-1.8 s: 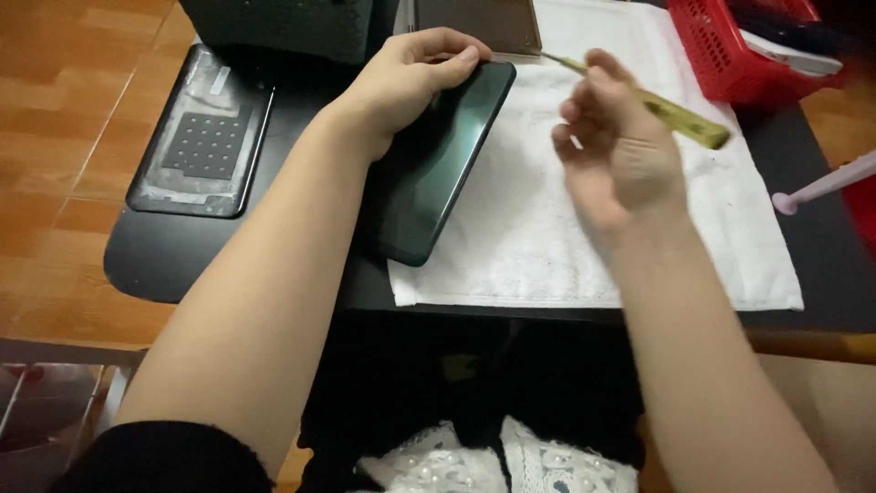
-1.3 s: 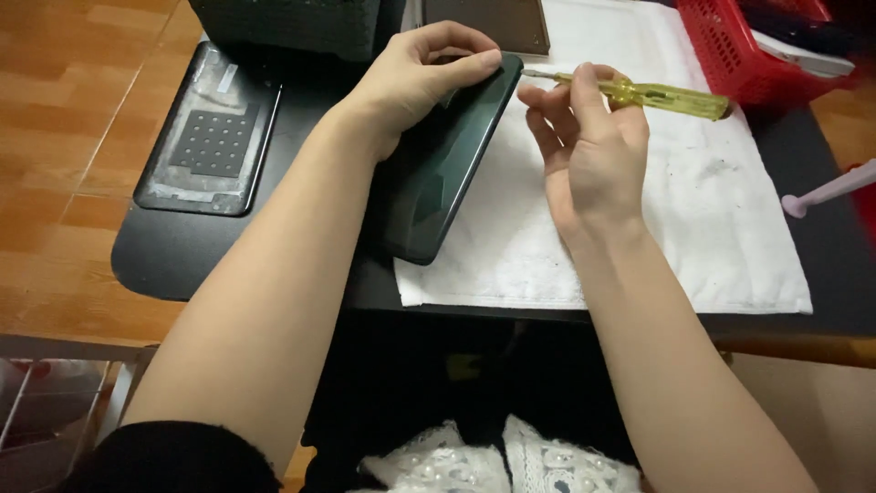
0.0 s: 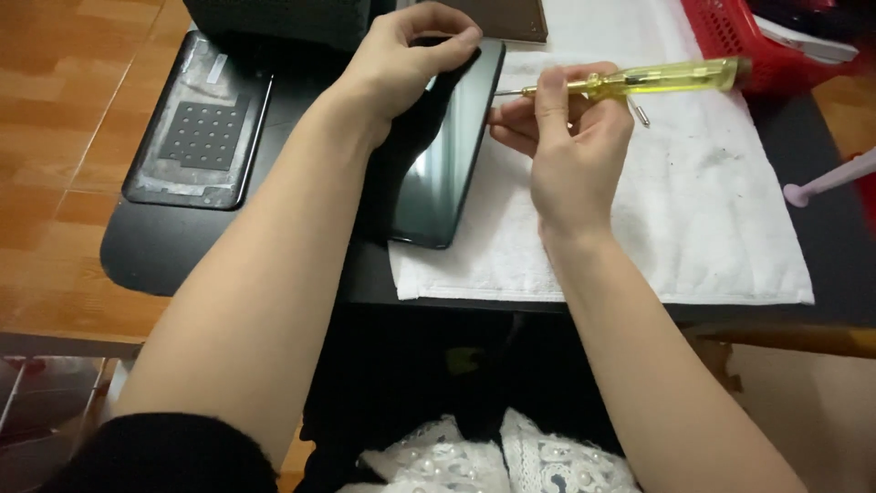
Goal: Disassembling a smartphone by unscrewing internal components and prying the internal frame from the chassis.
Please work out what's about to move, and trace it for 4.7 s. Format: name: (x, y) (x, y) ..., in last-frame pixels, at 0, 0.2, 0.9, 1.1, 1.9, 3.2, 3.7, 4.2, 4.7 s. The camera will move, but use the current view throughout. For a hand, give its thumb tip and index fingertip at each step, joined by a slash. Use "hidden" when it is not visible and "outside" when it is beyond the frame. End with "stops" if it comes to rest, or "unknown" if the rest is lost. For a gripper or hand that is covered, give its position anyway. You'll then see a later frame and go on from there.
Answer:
yellow-handled screwdriver: (623, 82) (623, 84) (608, 45) (601, 33) (621, 75) (615, 76) (614, 83) (615, 84) (606, 103)
left hand: (477, 40)/(477, 40) (476, 37)/(477, 35) (479, 42)/(479, 43) (477, 38)/(477, 38) (473, 27)/(475, 33) (465, 25)/(470, 28) (459, 20)/(468, 20) (469, 28)/(468, 27) (474, 33)/(470, 31)
right hand: (554, 63)/(547, 81) (550, 64)/(546, 82) (547, 47)/(544, 73) (543, 36)/(536, 65) (550, 62)/(548, 80) (533, 70)/(538, 96) (536, 71)/(537, 98) (547, 57)/(542, 95) (549, 73)/(537, 110)

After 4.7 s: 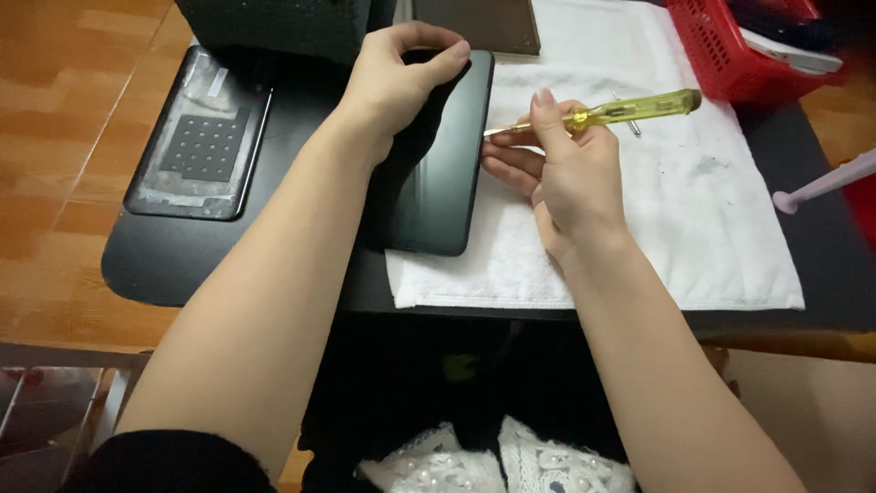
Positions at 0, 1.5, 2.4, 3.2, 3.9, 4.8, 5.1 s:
black smartphone: (433, 151) (433, 141) (437, 140) stops
yellow-handled screwdriver: (595, 116) (607, 126) (601, 122) (612, 144) (615, 134) (611, 149) (608, 152)
left hand: (467, 49)/(464, 46) (458, 39)/(459, 37) (448, 34)/(450, 32) (432, 20)/(440, 18) stops
right hand: (540, 88)/(529, 123) (555, 94)/(537, 122) (527, 114)/(530, 144) (530, 129)/(532, 157) (540, 124)/(537, 153) (532, 138)/(531, 173) (528, 149)/(533, 180)

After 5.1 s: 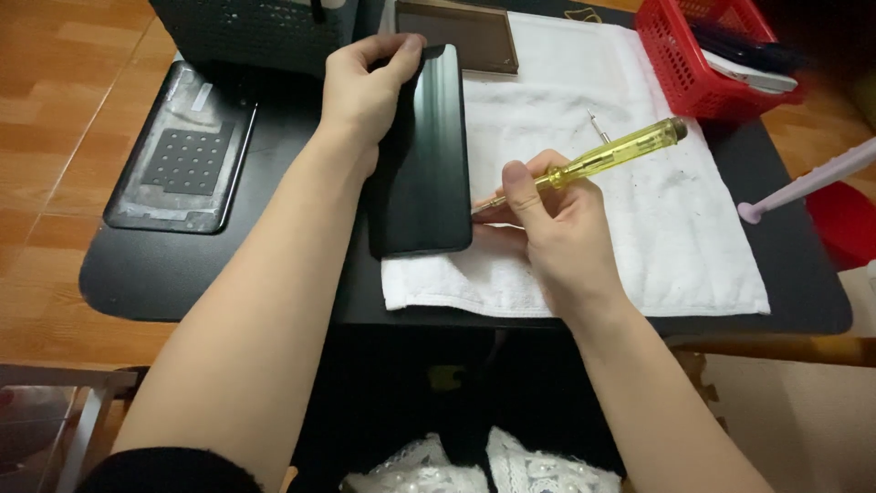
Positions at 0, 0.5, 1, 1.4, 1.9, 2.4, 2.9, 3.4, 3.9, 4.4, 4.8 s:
black smartphone: (422, 149) (420, 147) (459, 100) (475, 85) (475, 93) (483, 103) (479, 94) (478, 94) (482, 98) (475, 91) (474, 86)
yellow-handled screwdriver: (580, 167) (583, 168) (626, 136) (627, 120) (620, 129) (605, 126) (611, 128) (609, 130) (600, 127) (606, 130) (611, 127)
left hand: (417, 42)/(422, 42) (419, 42)/(420, 40) outside/(422, 36) (507, 78)/(474, 91) (515, 85)/(455, 100) (514, 95)/(483, 110) (495, 85)/(480, 101) (493, 81)/(481, 99) (501, 88)/(487, 104) (489, 81)/(481, 96) (489, 74)/(481, 89)
right hand: (506, 164)/(512, 193) (509, 161)/(514, 189) (569, 120)/(560, 149) (589, 96)/(569, 126) (573, 112)/(562, 139) (564, 117)/(553, 146) (577, 107)/(551, 143) (585, 107)/(553, 143) (576, 113)/(549, 148) (567, 125)/(548, 156) (568, 121)/(551, 154)

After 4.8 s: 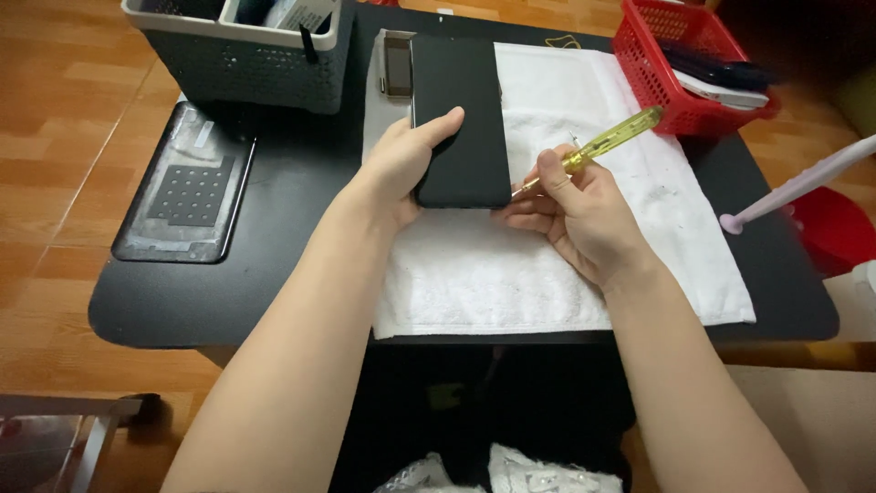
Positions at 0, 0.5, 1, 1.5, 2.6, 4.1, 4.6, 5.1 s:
yellow-handled screwdriver: (587, 153) (594, 156) (621, 174) (621, 186) (631, 188) (616, 209) (602, 213) (609, 209)
left hand: (471, 109)/(466, 121) (463, 102)/(457, 114) (450, 96)/(450, 97) (448, 97)/(452, 105) (449, 98)/(453, 102) (448, 100)/(455, 105) (444, 98)/(450, 109) (433, 94)/(442, 100)
right hand: (547, 149)/(534, 179) (555, 145)/(538, 172) (576, 135)/(565, 151) (580, 138)/(578, 160) (591, 144)/(586, 163) (576, 162)/(560, 172) (567, 155)/(550, 170) (571, 152)/(558, 167)

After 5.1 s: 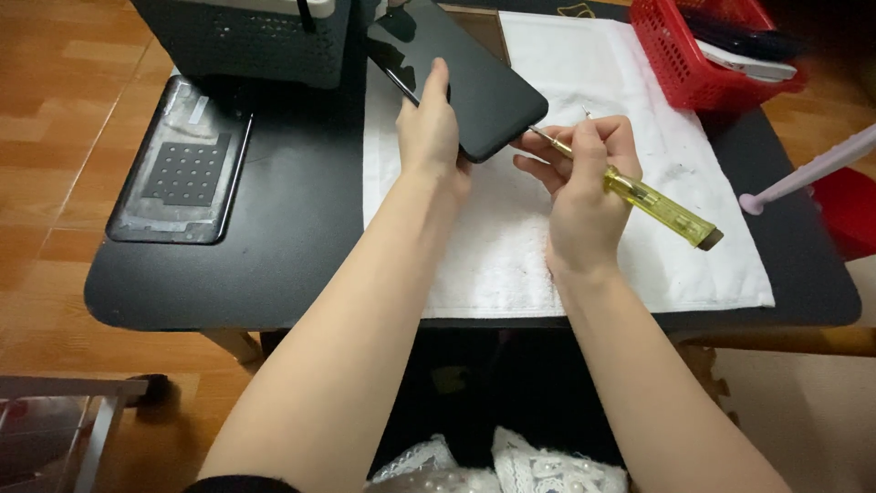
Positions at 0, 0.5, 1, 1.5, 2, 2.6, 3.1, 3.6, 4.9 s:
black smartphone: (456, 75) (457, 77) (456, 79) (457, 81) (472, 92) (474, 89) (468, 84) (466, 82) (479, 84)
yellow-handled screwdriver: (624, 186) (617, 189) (627, 183) (622, 194) (635, 195) (623, 197) (621, 206) (610, 205) (624, 202)
left hand: (437, 63)/(447, 71) (434, 65)/(445, 78) (432, 65)/(453, 71) (435, 64)/(451, 64) (449, 73)/(454, 86) (451, 71)/(460, 88) (439, 70)/(450, 83) (441, 69)/(455, 73) (454, 71)/(461, 87)
right hand: (585, 124)/(570, 142) (580, 119)/(563, 135) (589, 119)/(570, 136) (571, 141)/(560, 132) (575, 154)/(572, 147) (562, 156)/(555, 153) (572, 155)/(576, 137) (571, 150)/(551, 143) (579, 151)/(559, 150)

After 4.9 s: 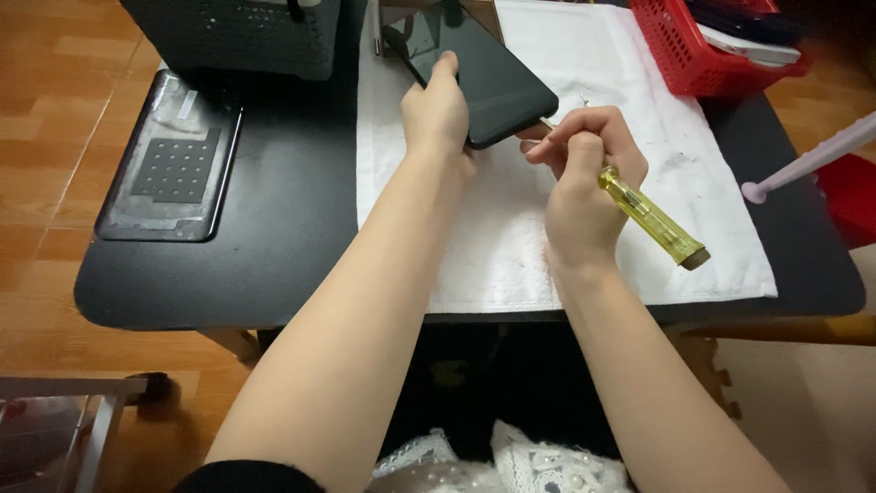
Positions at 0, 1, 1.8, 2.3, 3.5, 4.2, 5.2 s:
black smartphone: (472, 73) (476, 68) (476, 72) (480, 76) (478, 75) (504, 129) (568, 61)
yellow-handled screwdriver: (621, 192) (631, 208) (633, 198) (620, 200) (628, 199) (656, 181) (707, 99)
left hand: (446, 59)/(454, 76) (451, 58)/(463, 75) (452, 58)/(464, 68) (456, 62)/(469, 76) (451, 57)/(450, 80) (510, 30)/(512, 108) (410, 10)/(504, 43)
right hand: (575, 140)/(554, 139) (590, 160)/(559, 157) (583, 152)/(556, 152) (580, 143)/(553, 145) (573, 156)/(547, 164) (629, 107)/(630, 140) (693, 30)/(654, 42)

